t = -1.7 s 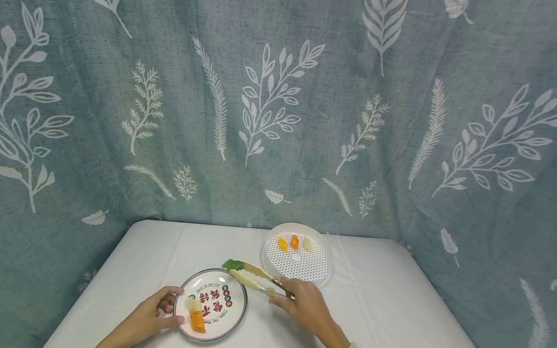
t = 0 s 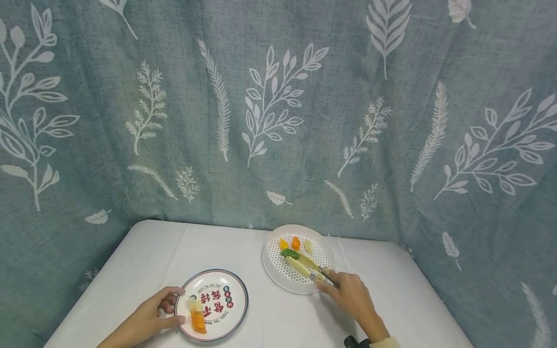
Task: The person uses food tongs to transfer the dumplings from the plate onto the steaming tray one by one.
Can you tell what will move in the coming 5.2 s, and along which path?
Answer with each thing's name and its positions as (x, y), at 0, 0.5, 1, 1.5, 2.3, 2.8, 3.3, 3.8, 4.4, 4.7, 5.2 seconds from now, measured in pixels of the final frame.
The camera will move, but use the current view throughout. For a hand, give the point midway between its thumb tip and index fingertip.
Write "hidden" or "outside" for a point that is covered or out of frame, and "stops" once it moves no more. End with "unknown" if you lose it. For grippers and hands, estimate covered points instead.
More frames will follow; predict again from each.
metal food tongs with cream tips: (312, 271) (310, 271) (310, 268) (298, 279) (270, 305) (256, 316) (244, 327) (240, 331) (239, 332) (239, 333) (241, 327)
right hand: (327, 274) (323, 273) (324, 272) (311, 282) (287, 305) (275, 315) (262, 326) (260, 329) (256, 330) (256, 331) (261, 326)

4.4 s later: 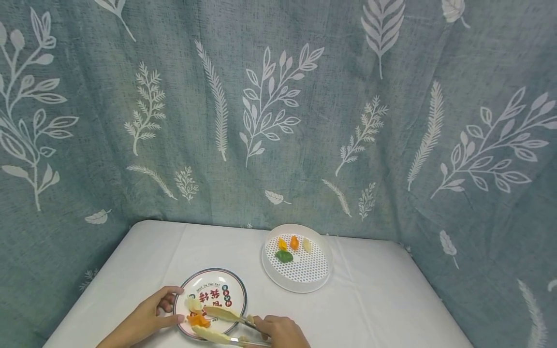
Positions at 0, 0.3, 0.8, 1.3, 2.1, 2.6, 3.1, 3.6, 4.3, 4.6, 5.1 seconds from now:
metal food tongs with cream tips: (237, 330) (237, 331) (239, 325) (251, 310) (270, 296) (288, 286) (310, 277) (322, 273) (323, 269) stops
orange dumpling: (198, 320) (198, 319) (201, 311) (217, 294) (238, 277) (257, 263) (281, 254) (299, 252) stops
right hand: (253, 327) (253, 328) (258, 323) (271, 312) (287, 297) (304, 289) (322, 283) (335, 278) (336, 274) stops

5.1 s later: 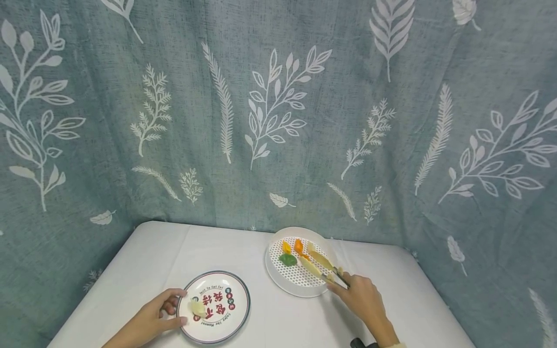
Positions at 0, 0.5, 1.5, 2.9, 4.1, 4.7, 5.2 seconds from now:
metal food tongs with cream tips: (326, 271) (317, 271) (271, 295) (231, 320) (240, 311) (260, 298) (290, 293)
pale white dumpling: (198, 308) (198, 308) (198, 308) (198, 308) (212, 296) (233, 283) (262, 275)
right hand: (339, 277) (332, 277) (286, 298) (251, 318) (259, 309) (277, 300) (303, 296)

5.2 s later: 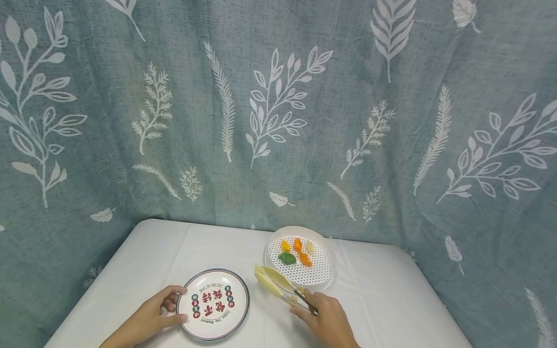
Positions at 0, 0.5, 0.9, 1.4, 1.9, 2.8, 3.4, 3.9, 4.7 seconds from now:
metal food tongs with cream tips: (289, 291) (308, 288) (319, 282) (325, 279) (324, 277) (323, 276) (302, 283) (278, 297) (261, 306)
pale white dumpling: (262, 274) (284, 267) (297, 262) (303, 264) (302, 265) (300, 269) stops
right hand: (302, 294) (321, 293) (333, 287) (337, 284) (336, 283) (336, 280) (319, 286) (295, 298) (278, 308)

